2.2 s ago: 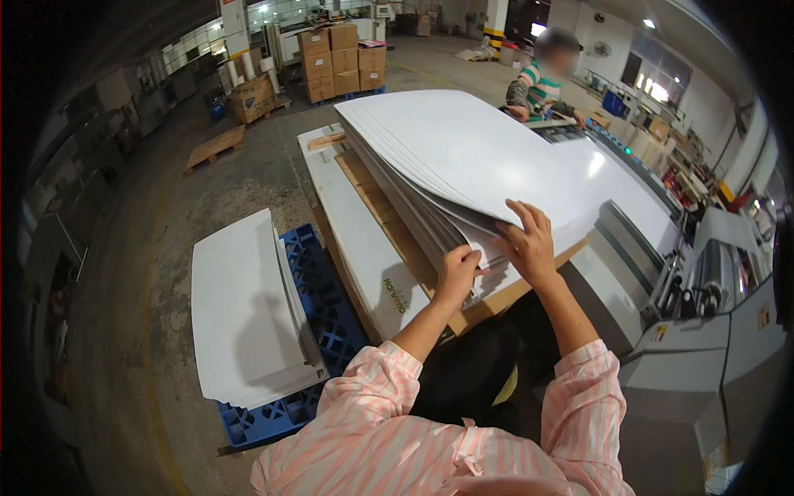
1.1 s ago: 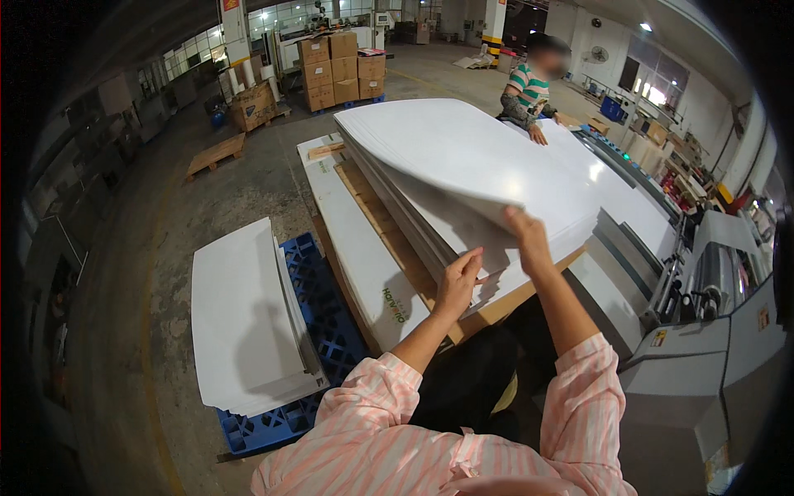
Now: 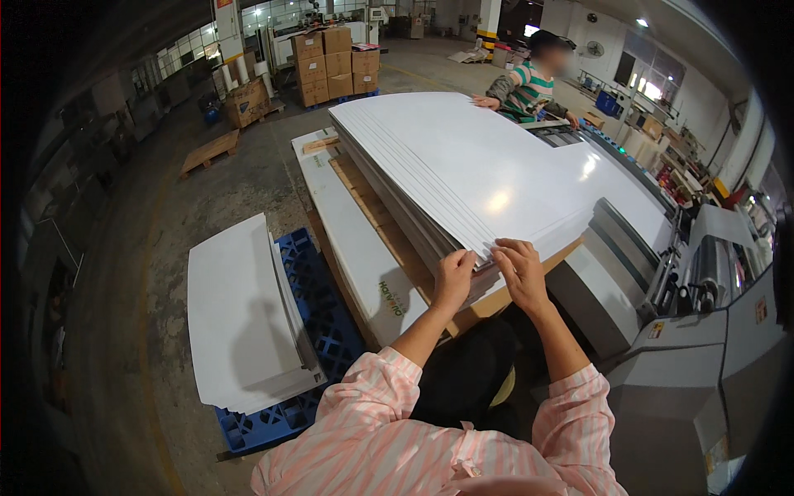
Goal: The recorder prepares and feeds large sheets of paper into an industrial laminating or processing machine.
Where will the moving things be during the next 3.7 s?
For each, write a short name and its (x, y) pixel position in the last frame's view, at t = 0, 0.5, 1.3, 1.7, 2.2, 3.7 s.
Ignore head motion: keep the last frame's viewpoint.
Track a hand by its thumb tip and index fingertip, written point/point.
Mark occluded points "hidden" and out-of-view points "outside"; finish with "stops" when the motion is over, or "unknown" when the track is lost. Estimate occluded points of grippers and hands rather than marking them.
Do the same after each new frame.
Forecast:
bunch of large white paper sheets: (457, 164) (492, 180) (523, 180) stops
left hand: (472, 253)/(473, 267) (454, 243)/(457, 244) (462, 223)/(459, 226) (459, 231)/(458, 234) (478, 208)/(476, 212) (447, 199)/(446, 205)
right hand: (497, 258)/(494, 251) (532, 326)/(531, 320) (476, 388)/(482, 387) (478, 394)/(489, 392) (483, 394)/(495, 391) (488, 398)/(499, 398)

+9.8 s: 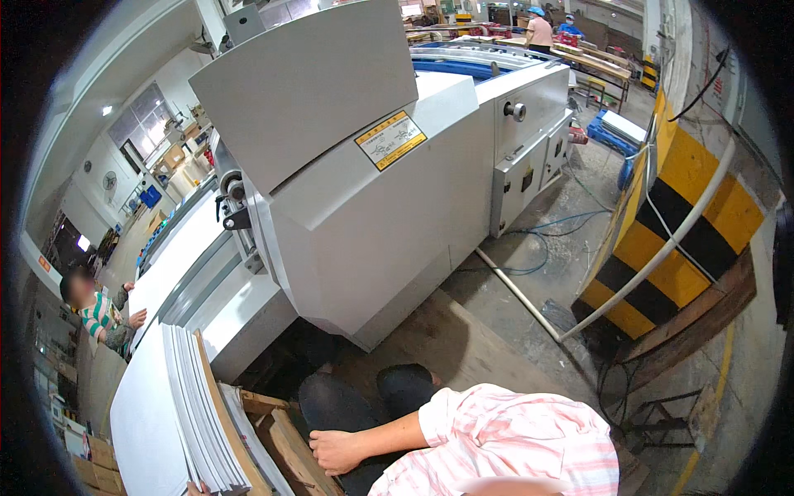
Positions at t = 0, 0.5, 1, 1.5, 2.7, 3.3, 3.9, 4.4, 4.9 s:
bunch of large white paper sheets: (146, 415) (146, 415) (146, 415) (146, 415) (146, 415) (137, 478) (139, 489) (137, 485) (127, 485)
left hand: (189, 482)/(196, 485) (194, 483)/(197, 489) (189, 484)/(195, 487) (188, 479)/(195, 483) (198, 494)/(199, 490) (201, 482)/(200, 477) (202, 487)/(200, 487) (194, 482)/(196, 486) (204, 478)/(208, 474)
right hand: (331, 475)/(331, 460) (329, 476)/(330, 461) (330, 475)/(332, 460) (331, 473)/(332, 458) (336, 477)/(339, 465) (242, 472)/(238, 469) (196, 476)/(194, 469) (181, 465)/(181, 459) (154, 458)/(153, 457)

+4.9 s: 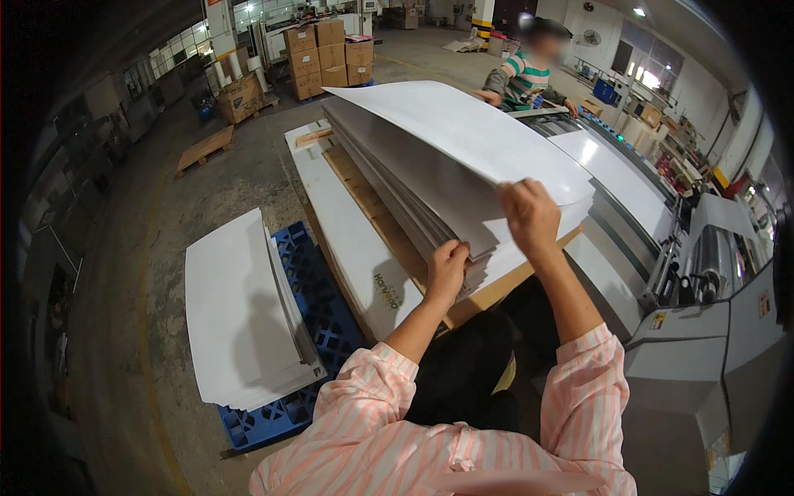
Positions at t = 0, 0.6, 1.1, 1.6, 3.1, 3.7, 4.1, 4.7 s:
bunch of large white paper sheets: (459, 134) (454, 151) (460, 146) (463, 155) (447, 145) (448, 153) (456, 155) (467, 134)
left hand: (467, 247)/(473, 253) (466, 237)/(471, 232) (449, 233)/(433, 222) (456, 239)/(448, 226) (477, 243)/(472, 228) (443, 233)/(455, 235) (464, 240)/(458, 225) (469, 245)/(473, 255)
right hand: (505, 194)/(506, 193) (475, 240)/(478, 229) (488, 231)/(488, 229) (472, 241)/(482, 240) (493, 215)/(495, 211) (474, 241)/(480, 238) (478, 231)/(482, 235) (514, 183)/(514, 188)

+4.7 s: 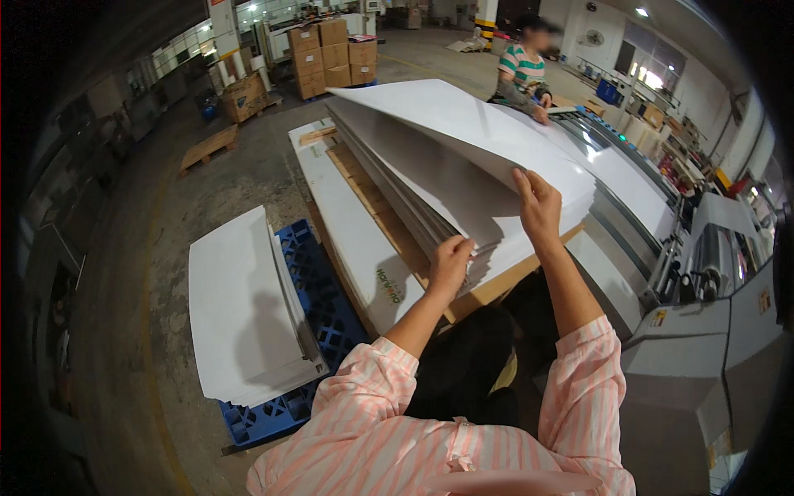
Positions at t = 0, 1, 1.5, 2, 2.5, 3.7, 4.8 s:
bunch of large white paper sheets: (469, 130) (454, 145) (458, 148) (456, 131) (457, 148) (456, 146) (467, 145)
left hand: (470, 240)/(475, 251) (445, 228)/(438, 218) (463, 234)/(455, 221) (461, 231)/(471, 241) (463, 230)/(471, 227) (463, 230)/(459, 220) (471, 239)/(473, 244)
right hand: (515, 179)/(515, 184) (486, 230)/(484, 222) (477, 229)/(487, 232) (507, 167)/(494, 179) (480, 231)/(479, 220) (487, 225)/(490, 220) (477, 219)/(474, 221)

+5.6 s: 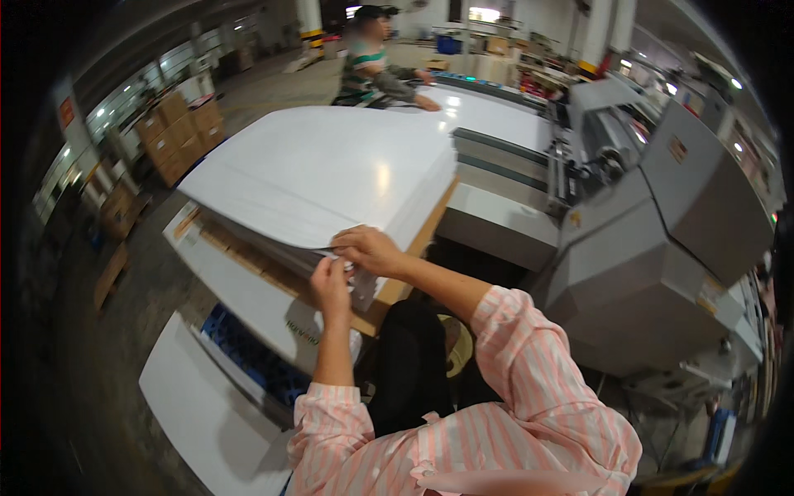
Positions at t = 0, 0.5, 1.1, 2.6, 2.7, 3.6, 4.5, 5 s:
bunch of large white paper sheets: (320, 174) (295, 176) (304, 169) (305, 177) (307, 178) (302, 174) (299, 175) (294, 177)
left hand: (340, 256)/(346, 263) (349, 254)/(358, 263) (354, 261)/(354, 252) (331, 261)/(331, 250) (331, 263)/(331, 251) (357, 274)/(344, 257) (331, 251)/(318, 246) (332, 248)/(305, 249)
right hand: (344, 253)/(338, 246) (355, 249)/(345, 231) (346, 235)/(342, 232) (354, 253)/(341, 237) (351, 248)/(340, 232) (368, 237)/(351, 230) (350, 247)/(359, 243) (352, 234)/(351, 223)

